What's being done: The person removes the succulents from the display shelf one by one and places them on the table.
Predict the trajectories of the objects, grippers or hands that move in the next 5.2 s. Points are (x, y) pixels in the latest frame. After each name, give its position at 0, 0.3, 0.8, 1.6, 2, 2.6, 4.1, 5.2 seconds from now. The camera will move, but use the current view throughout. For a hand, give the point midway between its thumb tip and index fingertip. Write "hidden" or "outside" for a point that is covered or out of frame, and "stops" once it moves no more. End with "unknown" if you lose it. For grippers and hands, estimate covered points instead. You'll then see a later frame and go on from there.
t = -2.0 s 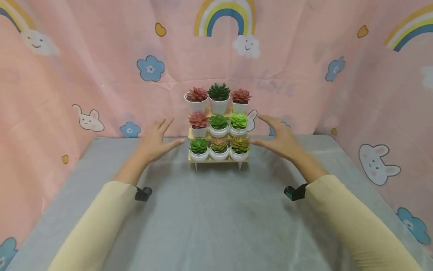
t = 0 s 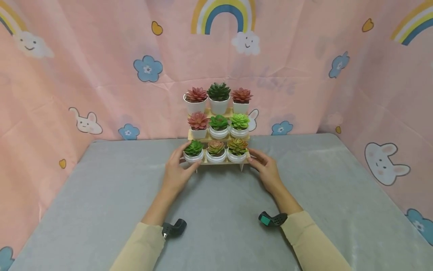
small green succulent in round white pot: (194, 151) (192, 152) (178, 145) (175, 134) (180, 133) (181, 138) stops
left hand: (203, 151) (201, 151) (187, 145) (185, 134) (188, 133) (191, 138) (194, 125) (226, 150)

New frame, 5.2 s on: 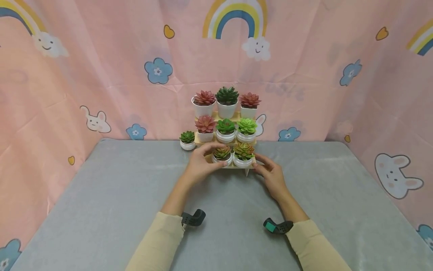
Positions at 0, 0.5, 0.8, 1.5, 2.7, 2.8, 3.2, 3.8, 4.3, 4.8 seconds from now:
orange-green succulent in round white pot: (222, 156) (222, 156) (222, 156) (220, 156) (177, 135) (174, 134) (168, 132) (167, 134) (169, 139) (170, 141)
left hand: (232, 154) (234, 156) (234, 157) (232, 155) (190, 132) (188, 131) (182, 130) (180, 131) (181, 137) (182, 139)

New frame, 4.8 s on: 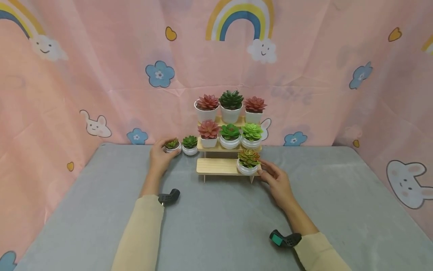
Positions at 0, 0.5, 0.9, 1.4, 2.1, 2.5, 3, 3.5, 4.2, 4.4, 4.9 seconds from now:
left hand: (185, 143) (184, 142) (184, 124) (209, 120) (254, 137) (259, 147) (261, 156) (260, 160) (260, 163) stops

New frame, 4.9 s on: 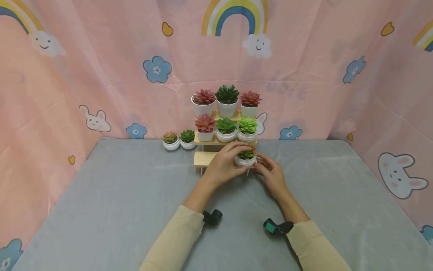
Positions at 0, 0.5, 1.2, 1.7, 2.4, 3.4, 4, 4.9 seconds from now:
yellow-green succulent in round white pot: (246, 157) (230, 156) (177, 142) (148, 133) (147, 137) (154, 144) stops
left hand: (255, 157) (239, 156) (187, 143) (158, 134) (158, 136) (164, 141) (165, 141) (204, 123)

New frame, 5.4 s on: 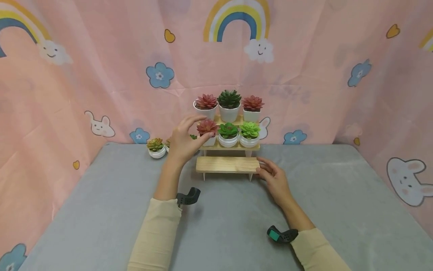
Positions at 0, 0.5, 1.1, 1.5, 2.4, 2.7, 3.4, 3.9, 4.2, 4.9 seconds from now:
pinkish-red succulent in square white pot: (208, 132) (208, 133) (208, 133) (209, 133) (197, 139) (189, 139) (189, 148) (188, 152) (189, 153) (191, 154)
left hand: (216, 126) (220, 132) (218, 133) (218, 135) (207, 141) (199, 140) (198, 150) (197, 152) (198, 154) (198, 156)

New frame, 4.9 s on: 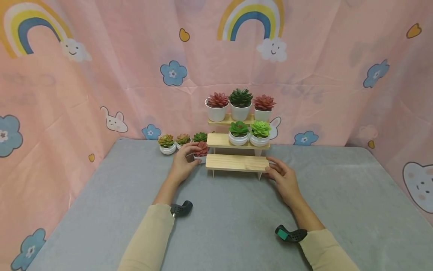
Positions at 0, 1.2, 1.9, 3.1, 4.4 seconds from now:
leafy green succulent in ribbed white pot: (239, 133) (239, 133) (239, 133) (238, 136) (184, 144)
left hand: (207, 154) (225, 131) (247, 128) (249, 136) (195, 142)

